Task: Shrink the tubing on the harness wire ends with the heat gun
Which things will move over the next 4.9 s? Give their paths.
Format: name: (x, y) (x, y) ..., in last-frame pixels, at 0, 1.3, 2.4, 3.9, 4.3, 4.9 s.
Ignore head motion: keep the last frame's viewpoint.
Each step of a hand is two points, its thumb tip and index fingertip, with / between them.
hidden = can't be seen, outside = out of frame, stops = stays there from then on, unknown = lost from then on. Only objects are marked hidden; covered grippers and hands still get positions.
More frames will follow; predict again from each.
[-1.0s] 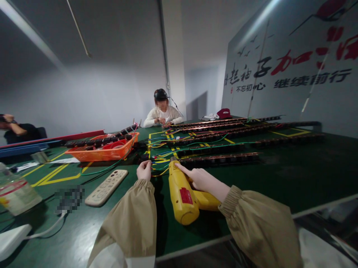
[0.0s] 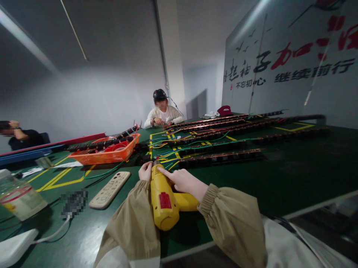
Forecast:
yellow heat gun: (166, 200) (181, 195) (173, 197) (166, 200) (165, 200) (186, 195)
right hand: (175, 183)/(159, 167) (190, 181)/(173, 164) (182, 183)/(165, 166) (176, 184)/(159, 167) (176, 184)/(159, 167) (193, 180)/(177, 164)

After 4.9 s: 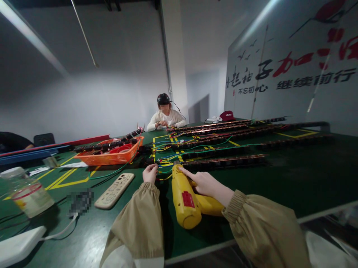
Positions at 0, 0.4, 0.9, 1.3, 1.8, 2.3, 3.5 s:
yellow heat gun: (188, 199) (190, 200) (177, 199) (171, 207) (181, 217) stops
short black wire harness: hidden (216, 164) (216, 163) (215, 164) (214, 163) (209, 161) (200, 147)
long black wire harness: (251, 148) (251, 148) (251, 148) (251, 148) (251, 148) (251, 148) (235, 149)
right hand: (197, 184)/(181, 167) (200, 185)/(183, 167) (187, 186)/(172, 168) (181, 190)/(164, 172) (191, 186)/(183, 169) (212, 166)/(212, 163) (200, 147)/(200, 144)

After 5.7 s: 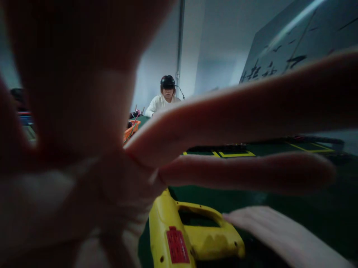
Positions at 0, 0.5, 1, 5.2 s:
yellow heat gun: (178, 234) (174, 228) (211, 237) (204, 215)

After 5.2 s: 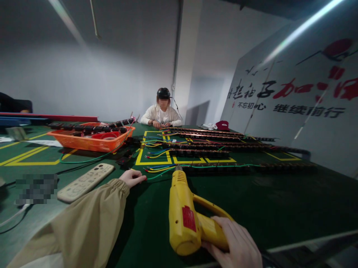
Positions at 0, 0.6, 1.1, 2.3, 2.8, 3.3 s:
yellow heat gun: (187, 216) (162, 227) (155, 227) (161, 225) (174, 223) (192, 215)
right hand: (203, 241)/(213, 220) (179, 256)/(190, 228) (173, 263)/(173, 218) (183, 242)/(178, 231) (197, 241)/(190, 229) (212, 229)/(207, 218)

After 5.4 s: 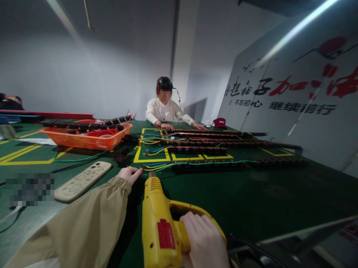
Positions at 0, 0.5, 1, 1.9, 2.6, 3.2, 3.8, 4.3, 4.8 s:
yellow heat gun: (162, 225) (152, 228) (170, 222) (186, 215) (160, 226) (174, 218) (191, 205) (188, 207) (166, 220)
right hand: (187, 240)/(179, 227) (178, 243)/(170, 227) (191, 230)/(185, 221) (203, 225)/(198, 214) (184, 238)/(177, 226) (194, 226)/(188, 216) (211, 221)/(205, 208) (209, 224)/(201, 209) (191, 236)/(181, 219)

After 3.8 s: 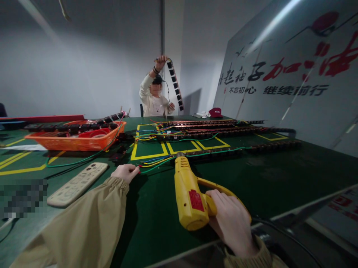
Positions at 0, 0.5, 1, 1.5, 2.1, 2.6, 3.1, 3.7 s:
yellow heat gun: (191, 196) (188, 198) (168, 213) (155, 223) (188, 199) (184, 199) (158, 219) (162, 217)
right hand: (211, 209)/(205, 197) (210, 212)/(201, 199) (193, 226)/(182, 211) (184, 231)/(173, 218) (207, 212)/(202, 201) (205, 214)/(198, 201) (185, 236)/(175, 217) (184, 229)/(179, 216)

